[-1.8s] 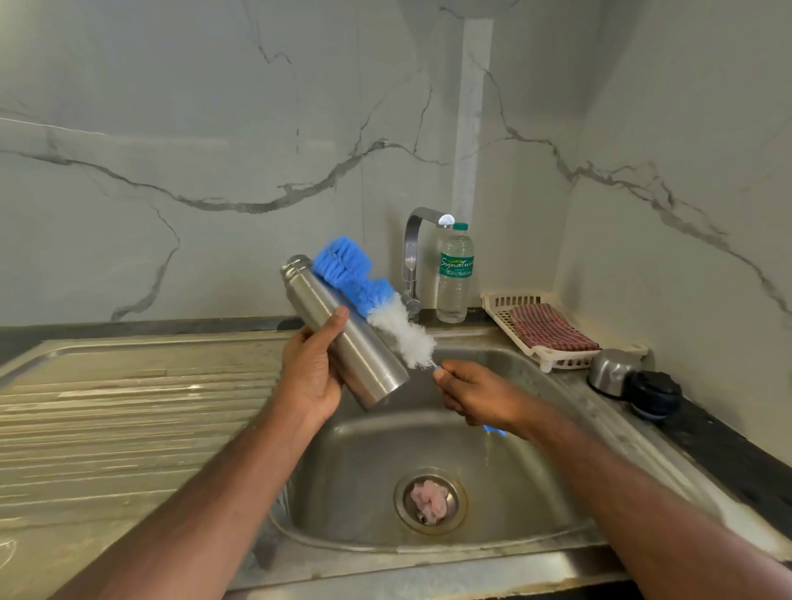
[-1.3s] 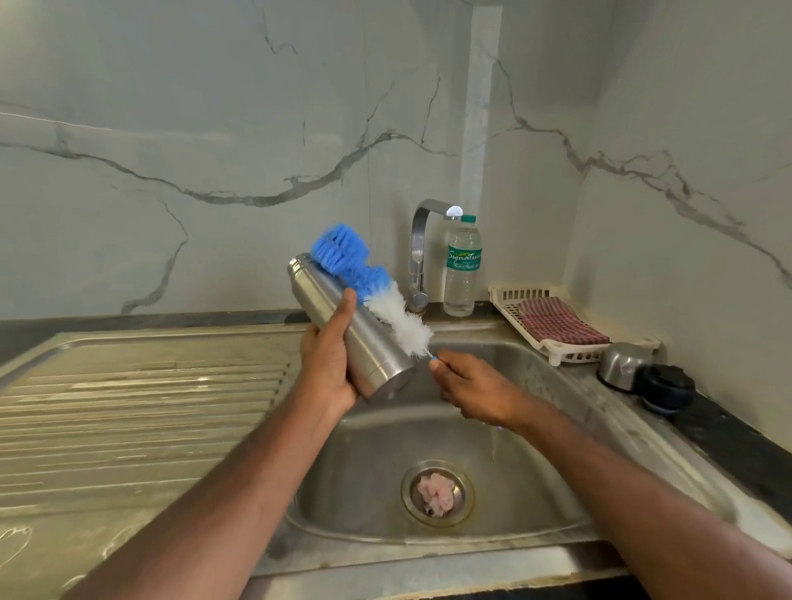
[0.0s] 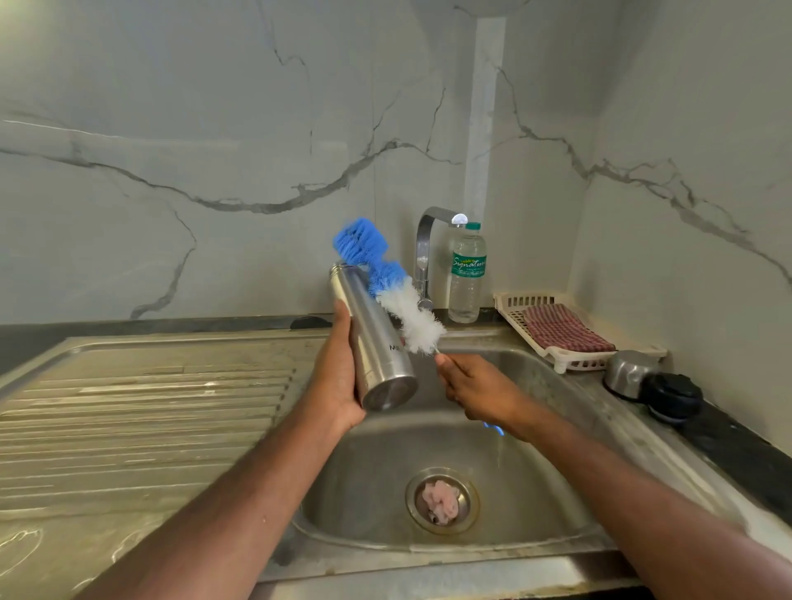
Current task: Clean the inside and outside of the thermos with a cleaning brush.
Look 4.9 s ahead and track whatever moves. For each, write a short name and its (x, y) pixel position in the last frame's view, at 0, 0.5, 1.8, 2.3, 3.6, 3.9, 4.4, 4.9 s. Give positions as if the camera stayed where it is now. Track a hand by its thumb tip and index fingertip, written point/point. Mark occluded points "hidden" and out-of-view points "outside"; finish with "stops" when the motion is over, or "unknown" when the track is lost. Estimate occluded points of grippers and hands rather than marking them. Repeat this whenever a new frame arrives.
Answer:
stainless steel thermos: (374, 338) (368, 338) (376, 339) (316, 316) (283, 315) (274, 315) (269, 310) (309, 323)
blue and white bottle brush: (401, 302) (400, 307) (406, 308) (413, 328) (405, 355) (408, 355) (403, 364) (409, 339)
left hand: (348, 302)/(378, 321) (345, 308)/(368, 322) (363, 303)/(387, 320) (334, 307)/(320, 302) (327, 325)/(295, 312) (320, 324)/(284, 309) (315, 316)/(279, 304) (333, 318)/(297, 316)
right hand: (436, 355)/(447, 385) (439, 360)/(452, 389) (442, 361)/(453, 390) (462, 362)/(479, 390) (464, 365)/(465, 372) (466, 369)/(473, 383) (464, 375)/(473, 399) (470, 366)/(471, 391)

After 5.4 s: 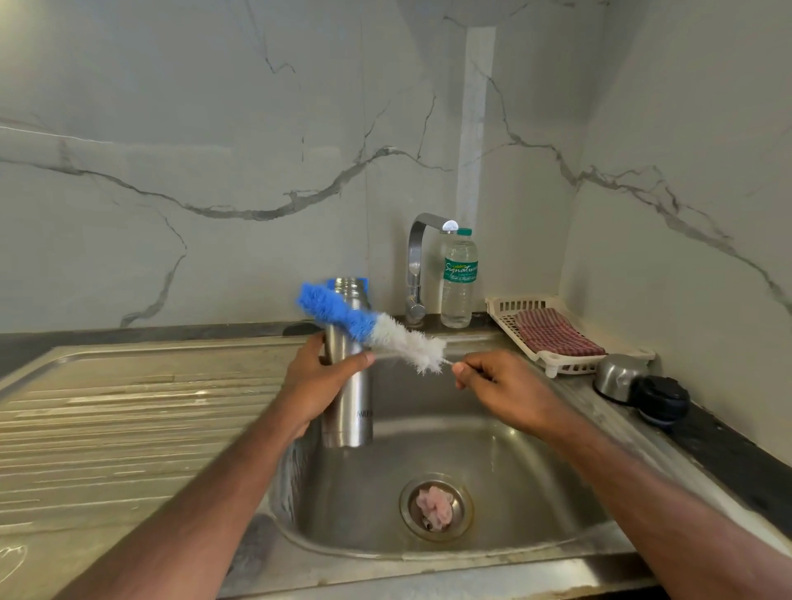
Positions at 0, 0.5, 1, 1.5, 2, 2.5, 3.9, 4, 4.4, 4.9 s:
stainless steel thermos: (349, 364) (358, 352) (339, 338) (344, 341) (360, 351) (351, 356) (308, 352) (319, 355) (353, 285) (371, 266)
blue and white bottle brush: (390, 335) (414, 304) (432, 307) (434, 296) (436, 309) (433, 322) (437, 337) (432, 349) (431, 353) (435, 355)
left hand: (373, 354)/(350, 339) (384, 357)/(349, 320) (358, 355)/(323, 302) (375, 339)/(338, 301) (385, 358)/(357, 312) (379, 367)/(351, 315) (300, 382)/(318, 334) (300, 386)/(333, 342) (338, 301)/(374, 290) (343, 270)/(397, 268)
right hand: (456, 363)/(460, 389) (473, 342)/(477, 370) (491, 344)/(502, 375) (488, 339)/(501, 370) (491, 346)/(507, 379) (491, 350)/(502, 379) (496, 360)/(506, 379) (492, 366)/(496, 373) (491, 367)/(497, 371) (492, 371)/(500, 377)

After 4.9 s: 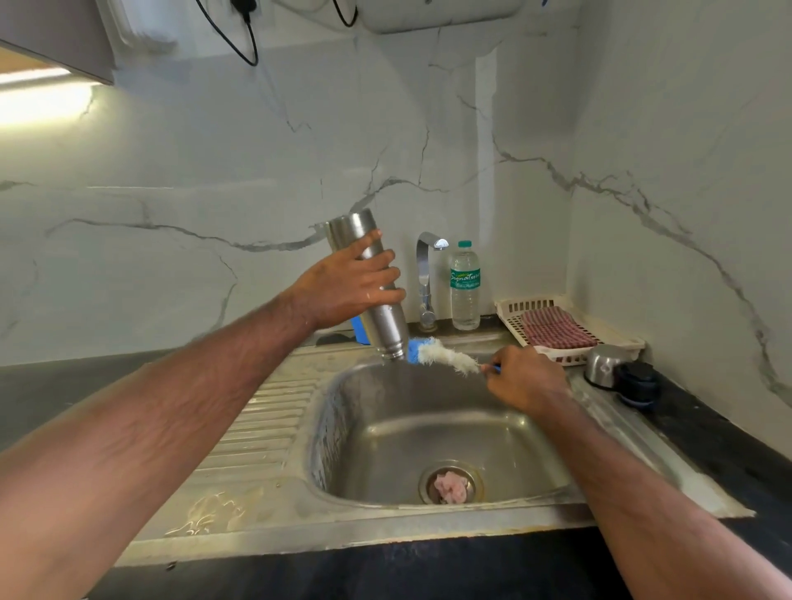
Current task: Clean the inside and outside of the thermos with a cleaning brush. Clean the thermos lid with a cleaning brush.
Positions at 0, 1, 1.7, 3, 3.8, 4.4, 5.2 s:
stainless steel thermos: (370, 285) (261, 310) (268, 315) stops
blue and white bottle brush: (433, 354) (341, 327) (346, 335) (362, 336) (602, 290) (610, 303) (491, 337)
black thermos lid: (636, 384) (636, 384) (636, 384) (636, 384) (636, 384) (630, 381) (427, 350)
left hand: (351, 288)/(393, 284) (234, 316)/(265, 310) (246, 320)/(273, 313) (331, 356)/(335, 351) (588, 369)/(594, 354) (651, 401)/(639, 364) (434, 354)/(426, 340)
right hand: (481, 365)/(492, 370) (384, 342)/(393, 348) (386, 347)/(396, 353) (407, 350)/(419, 354) (655, 330)/(659, 343) (662, 339)/(661, 355) (556, 362)/(570, 376)

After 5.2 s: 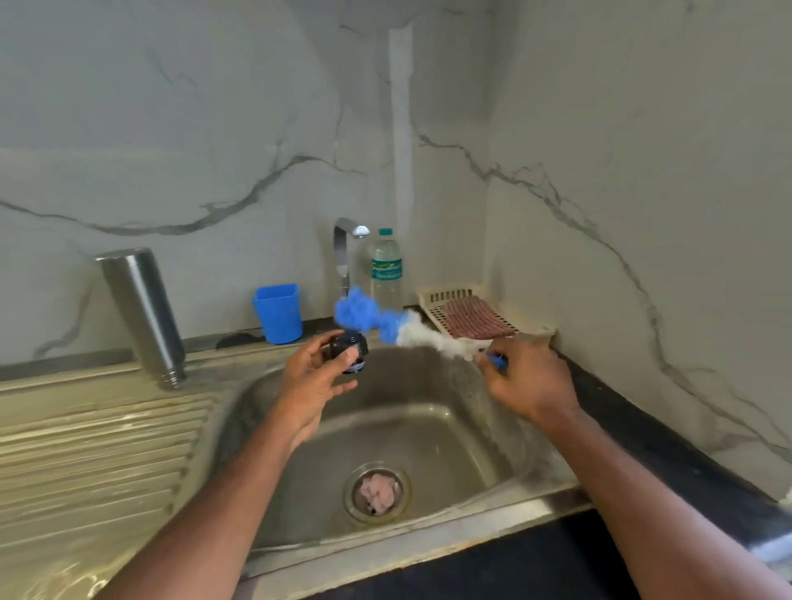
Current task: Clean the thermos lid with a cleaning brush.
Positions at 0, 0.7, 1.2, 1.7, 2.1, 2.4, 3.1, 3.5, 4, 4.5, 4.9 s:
blue and white bottle brush: (416, 333) (330, 348) (336, 347) (326, 333) (324, 335) (331, 340) (334, 330) (332, 330) (341, 332) (334, 326) (343, 326)
black thermos lid: (348, 350) (318, 371) (293, 359) (324, 364) (325, 363) (313, 364) (319, 358) (326, 359) (308, 352) (329, 354) (318, 350)
left hand: (355, 355)/(346, 339) (335, 384)/(323, 373) (311, 367)/(298, 355) (340, 379)/(324, 356) (341, 379)/(327, 359) (330, 374)/(313, 353) (331, 372)/(320, 350) (338, 371)/(327, 351) (322, 362)/(310, 343) (340, 366)/(331, 349) (329, 358)/(319, 340)
right hand: (480, 356)/(493, 368) (384, 373)/(389, 377) (396, 363)/(398, 383) (383, 359)/(384, 381) (383, 358)/(385, 379) (390, 358)/(394, 380) (392, 354)/(397, 377) (392, 356)/(402, 379) (399, 353)/(413, 376) (390, 354)/(403, 377) (398, 351)/(413, 374)

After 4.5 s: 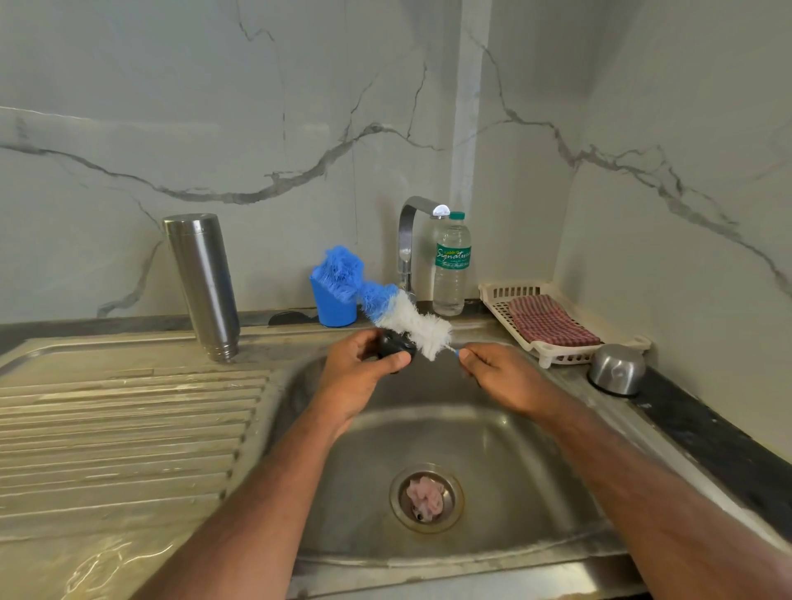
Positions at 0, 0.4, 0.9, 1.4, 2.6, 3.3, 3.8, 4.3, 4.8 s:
blue and white bottle brush: (401, 314) (410, 315) (413, 316) (412, 320) (414, 321) (414, 320) (404, 322) (415, 324) (413, 318)
black thermos lid: (395, 345) (383, 339) (379, 337) (374, 337) (382, 343) (388, 348) (398, 352) (368, 336) (388, 347)
left hand: (405, 360)/(396, 339) (395, 349)/(385, 329) (392, 350)/(378, 325) (389, 348)/(378, 327) (393, 355)/(385, 332) (402, 363)/(394, 338) (412, 366)/(402, 349) (387, 346)/(376, 327) (400, 358)/(391, 334)
right hand: (461, 352)/(474, 379) (470, 350)/(485, 377) (471, 350)/(488, 376) (472, 352)/(490, 378) (472, 352)/(491, 378) (471, 352)/(490, 379) (464, 352)/(484, 380) (473, 350)/(493, 380) (470, 350)/(483, 380)

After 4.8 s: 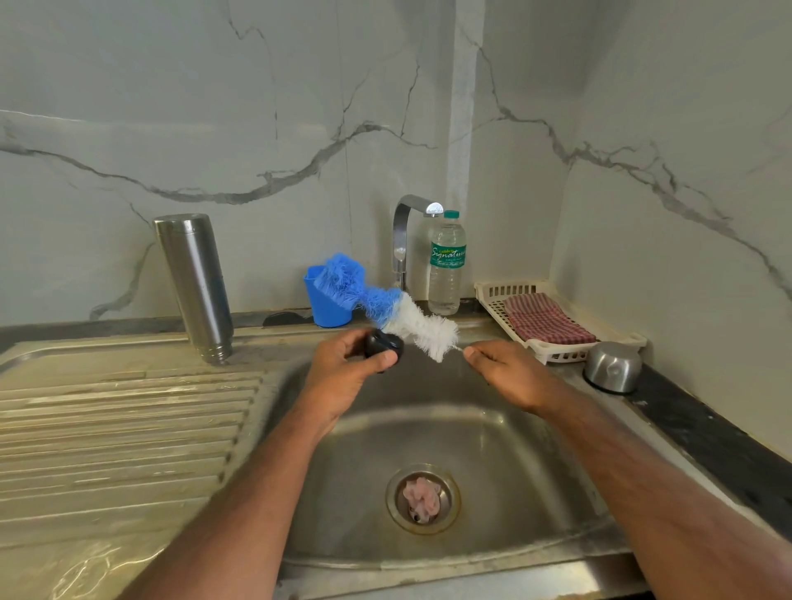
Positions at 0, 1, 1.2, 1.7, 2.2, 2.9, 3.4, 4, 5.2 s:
black thermos lid: (382, 346) (378, 342) (381, 340) (374, 338) (378, 336) (386, 336) (383, 341) (365, 328) (373, 335)
left hand: (395, 358)/(386, 333) (390, 355)/(381, 328) (393, 351)/(381, 326) (371, 327)/(382, 337) (366, 318)/(387, 330) (396, 351)/(382, 325) (395, 362)/(378, 324) (365, 328)/(369, 322) (386, 335)/(368, 320)

